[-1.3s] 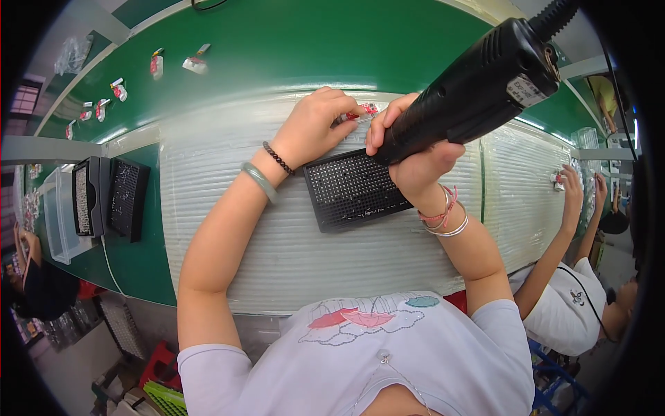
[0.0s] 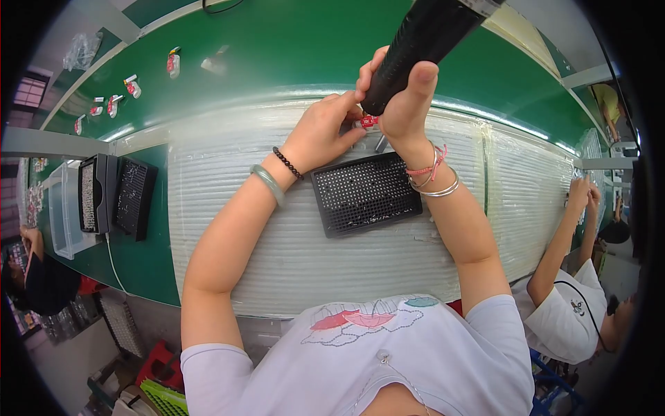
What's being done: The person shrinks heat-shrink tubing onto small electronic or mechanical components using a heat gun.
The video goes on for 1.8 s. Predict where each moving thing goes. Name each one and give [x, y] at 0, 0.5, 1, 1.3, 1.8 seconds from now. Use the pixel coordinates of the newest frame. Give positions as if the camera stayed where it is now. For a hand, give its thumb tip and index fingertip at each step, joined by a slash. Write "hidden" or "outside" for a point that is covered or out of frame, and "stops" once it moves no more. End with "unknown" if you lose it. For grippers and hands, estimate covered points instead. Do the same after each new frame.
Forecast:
black electric screwdriver: [426, 40] [417, 29] [536, 65] [536, 77] [502, 107]
small red and white component: [366, 123] [368, 124] [445, 149] [445, 149] hidden
small red and white component: [214, 66] [214, 66] [219, 64] [237, 73] [381, 110]
left hand: [360, 132]/[363, 102] [361, 130]/[358, 104] [232, 54]/[240, 39] [227, 76]/[234, 63] [349, 113]/[359, 98]
right hand: [428, 65]/[371, 75] [430, 52]/[373, 67] [584, 129]/[486, 45] [582, 134]/[482, 55] [519, 171]/[418, 117]

